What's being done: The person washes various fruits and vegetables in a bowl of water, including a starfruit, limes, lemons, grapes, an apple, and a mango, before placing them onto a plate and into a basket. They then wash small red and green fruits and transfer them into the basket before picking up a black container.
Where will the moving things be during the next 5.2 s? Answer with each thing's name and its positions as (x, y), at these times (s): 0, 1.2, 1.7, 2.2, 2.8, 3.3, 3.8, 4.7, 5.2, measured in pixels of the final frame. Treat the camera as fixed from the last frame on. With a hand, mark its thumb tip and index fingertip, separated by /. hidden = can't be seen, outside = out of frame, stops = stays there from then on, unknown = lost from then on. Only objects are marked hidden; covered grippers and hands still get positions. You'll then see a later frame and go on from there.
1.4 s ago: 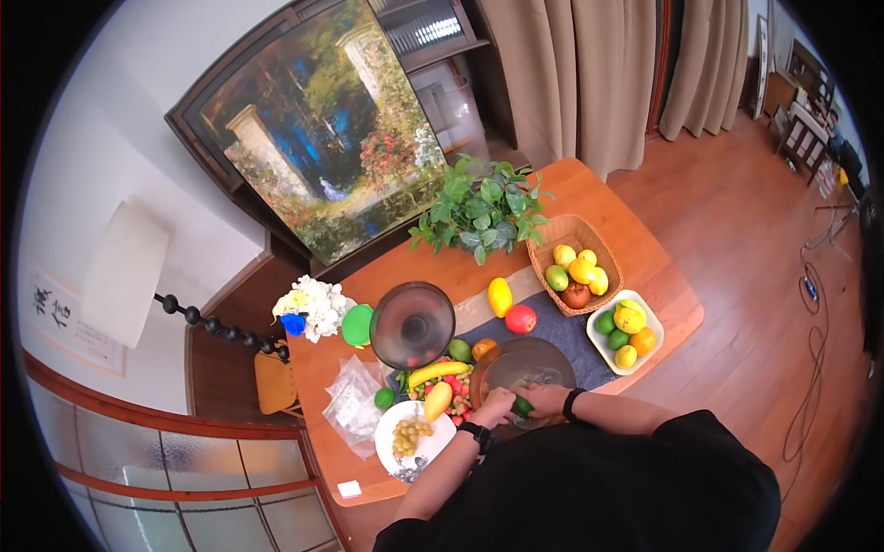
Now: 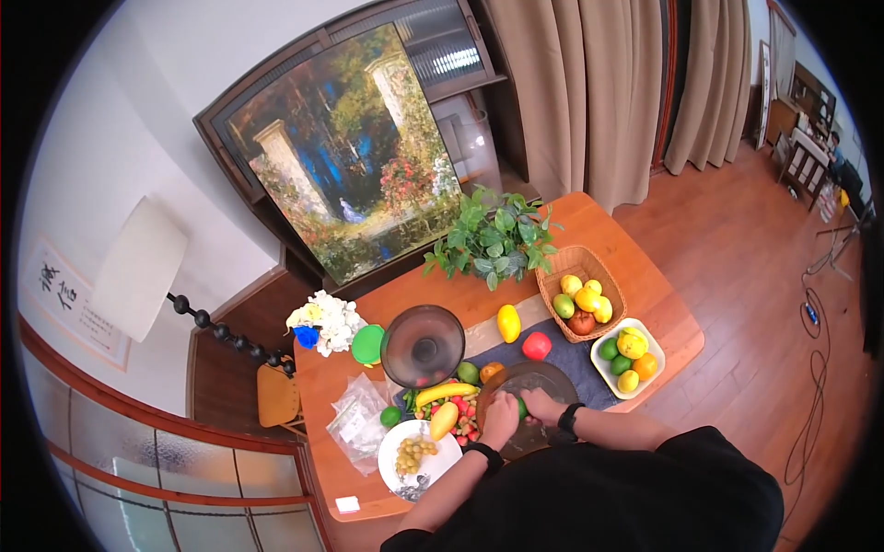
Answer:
green lime: (521, 408) (515, 419) (516, 411) (529, 417) (527, 399) (516, 410) (514, 425) (518, 413) (517, 408)
left hand: (514, 393)/(512, 401) (509, 406)/(519, 421) (501, 401)/(513, 413) (520, 402)/(514, 411) (516, 385)/(537, 399) (509, 394)/(517, 402) stops
right hand: (519, 394)/(517, 413) (513, 409)/(517, 410) (515, 395)/(519, 398) (519, 401)/(523, 418) (527, 385)/(524, 400) (520, 398)/(525, 403) (512, 403)/(509, 414) (533, 390)/(540, 390) (517, 424)/(514, 395)

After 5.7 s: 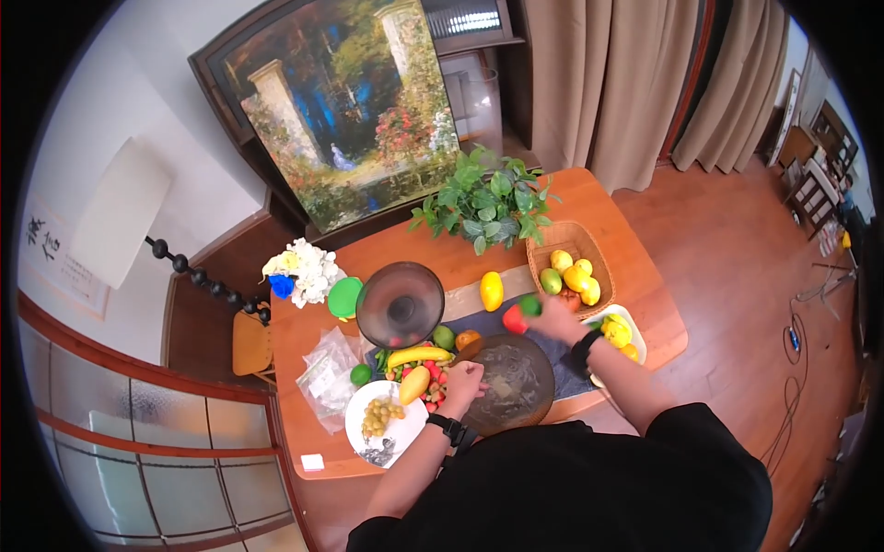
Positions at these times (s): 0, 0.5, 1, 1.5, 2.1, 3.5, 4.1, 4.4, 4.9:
green lime: (530, 305) (542, 250) stops
brown pear: (467, 339) (467, 339) (465, 330) (493, 389) (486, 395) (489, 381) (486, 385) (482, 392) (488, 395)
left hand: (482, 365)/(482, 368) (476, 383)/(469, 377) (462, 388)/(462, 385) (488, 378)/(492, 383) (480, 378)/(491, 391) (497, 370)/(481, 373) (487, 374)/(476, 378) (485, 380)/(482, 385) (484, 378)/(492, 391)
right hand: (526, 321)/(536, 303) (489, 316)/(499, 306) (461, 329)/(467, 320) (497, 394)/(498, 386) (489, 371)/(485, 380) (497, 397)/(502, 389) (495, 409)/(505, 409) (504, 396)/(510, 402) (487, 378)/(492, 378)

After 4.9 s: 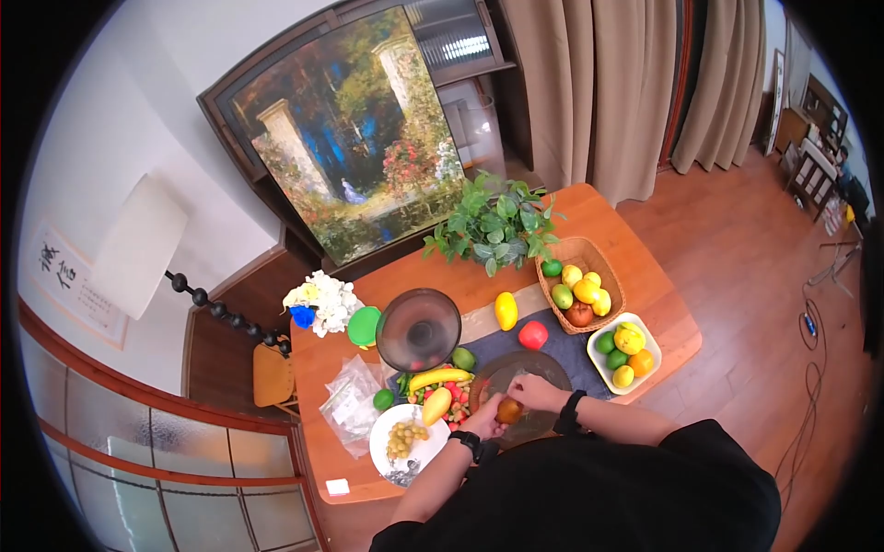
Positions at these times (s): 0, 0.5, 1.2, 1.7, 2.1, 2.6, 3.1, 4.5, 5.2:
brown pear: (508, 410) (524, 394) (585, 258) (575, 256) stops
bright red apple: (533, 335) (533, 335) (533, 335) (533, 335) (526, 323) (509, 415) (503, 418) (512, 406) (505, 413)
left hand: (504, 394)/(512, 406) (518, 393)/(524, 401) (497, 403)/(495, 406) (496, 403)/(496, 406) (491, 402)/(492, 405) (515, 396)/(515, 400) (498, 398)/(508, 404) (504, 388)/(499, 391) (497, 396)/(512, 411)
right hand: (506, 392)/(511, 393) (528, 403)/(519, 384) (586, 271)/(590, 252) (543, 325)/(533, 315) (532, 331)/(526, 308) (517, 405)/(516, 401) (509, 394)/(507, 404) (508, 382)/(505, 408) (506, 417)/(502, 406)

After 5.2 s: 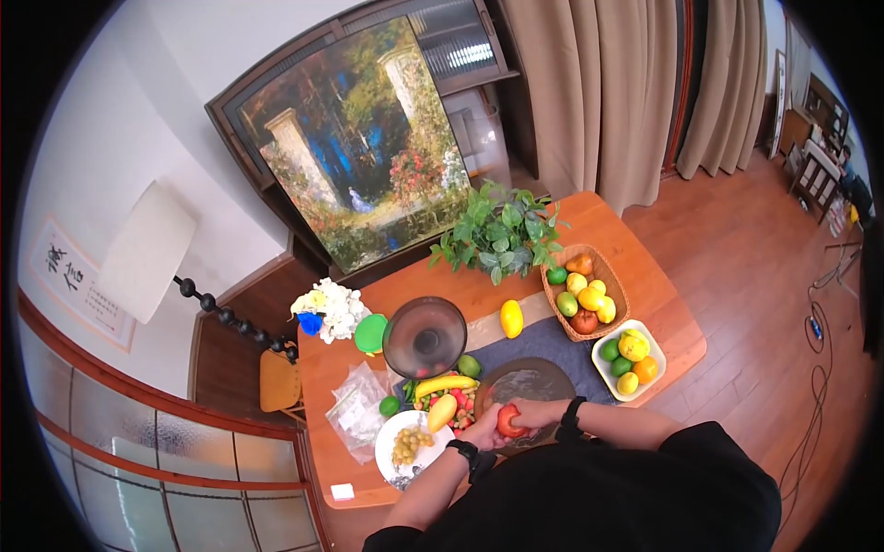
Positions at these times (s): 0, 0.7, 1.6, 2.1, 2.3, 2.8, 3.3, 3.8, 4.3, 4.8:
bright red apple: (510, 420) (508, 416) (503, 411) (510, 424) (513, 416) (576, 300) (601, 271) stops
bright yellow starfruit: (511, 319) (511, 319) (511, 319) (511, 319) (511, 319) (511, 319) (511, 319) (511, 319) (506, 314) (518, 356)
left hand: (502, 402)/(517, 417) (500, 405)/(520, 413) (497, 398)/(508, 404) (510, 404)/(514, 414) (511, 398)/(517, 413) (499, 403)/(497, 406) (495, 418)/(495, 420) (496, 417)/(497, 419) (484, 423)/(487, 425) (499, 409)/(507, 413)
right hand: (511, 423)/(506, 413) (516, 417)/(504, 396) (524, 408)/(519, 405) (510, 414)/(507, 404) (514, 429)/(506, 398) (571, 307)/(586, 291) (597, 277)/(607, 255) (590, 266)/(597, 252) (511, 329)/(502, 310) (521, 362)/(521, 335)

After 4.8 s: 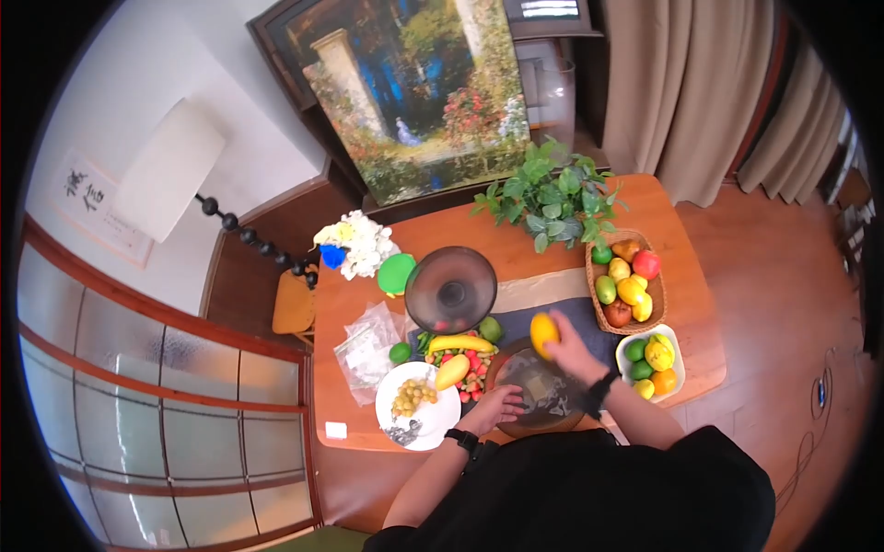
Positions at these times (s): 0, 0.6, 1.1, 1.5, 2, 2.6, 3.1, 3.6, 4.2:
bright yellow starfruit: (544, 334) (517, 395) (529, 404) (520, 397) (530, 395) (518, 401) (522, 400) (519, 401) (532, 401)
left hand: (511, 386)/(518, 390) (524, 384)/(521, 389) (525, 383)/(526, 394) (515, 383)/(522, 403) (515, 373)/(515, 386) (523, 390)/(522, 393) (512, 378)/(522, 395) (505, 373)/(505, 390) (532, 396)/(533, 386)
right hand: (546, 344)/(553, 313) (557, 372)/(559, 370) (536, 382)/(530, 405) (534, 380)/(530, 382) (544, 373)/(542, 391) (556, 367)/(558, 368) (522, 414)/(524, 385) (515, 398)/(523, 395) (548, 378)/(545, 397)

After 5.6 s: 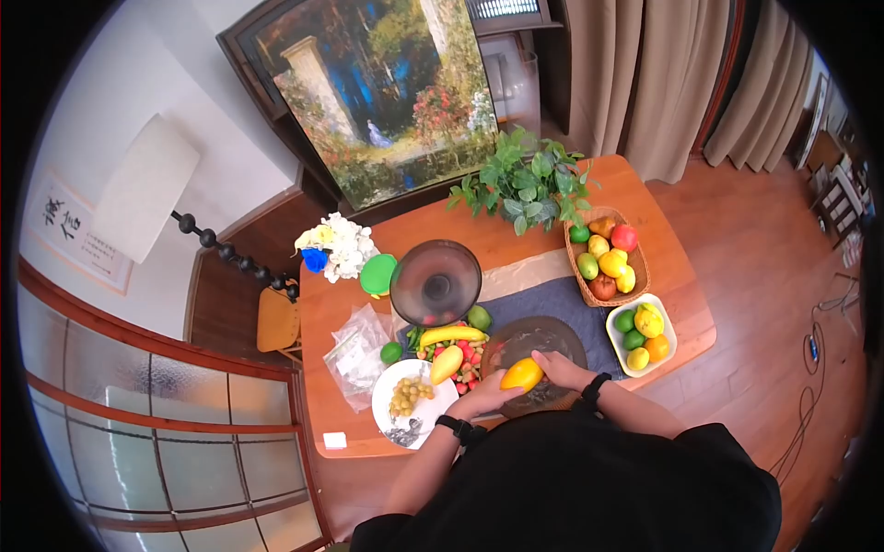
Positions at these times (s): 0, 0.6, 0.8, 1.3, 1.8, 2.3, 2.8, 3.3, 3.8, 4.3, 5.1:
bright yellow starfruit: (522, 375) (446, 367) (425, 383) (428, 406) stops
pale yellow mango: (446, 364) (446, 364) (446, 364) (446, 364) (446, 364) (477, 361) (514, 377) (526, 380) (519, 380) (526, 377) (530, 375)
left hand: (522, 393)/(514, 378) (450, 387)/(441, 378) (430, 405)/(417, 387) (428, 423)/(410, 406) (438, 382)/(423, 362) (488, 369)/(471, 346) (511, 355)/(519, 372) (522, 361)/(523, 360) (512, 364)/(516, 382) (512, 356)/(521, 376) (520, 356)/(510, 367)
right hand: (534, 354)/(535, 370) (539, 362)/(537, 360) (546, 363)/(543, 357) (548, 369)/(546, 365) (552, 369)/(551, 364) (559, 359)/(558, 353) (529, 358)/(526, 370) (532, 362)/(532, 384) (551, 340)/(551, 344) (530, 355)/(532, 371) (537, 356)/(537, 376)

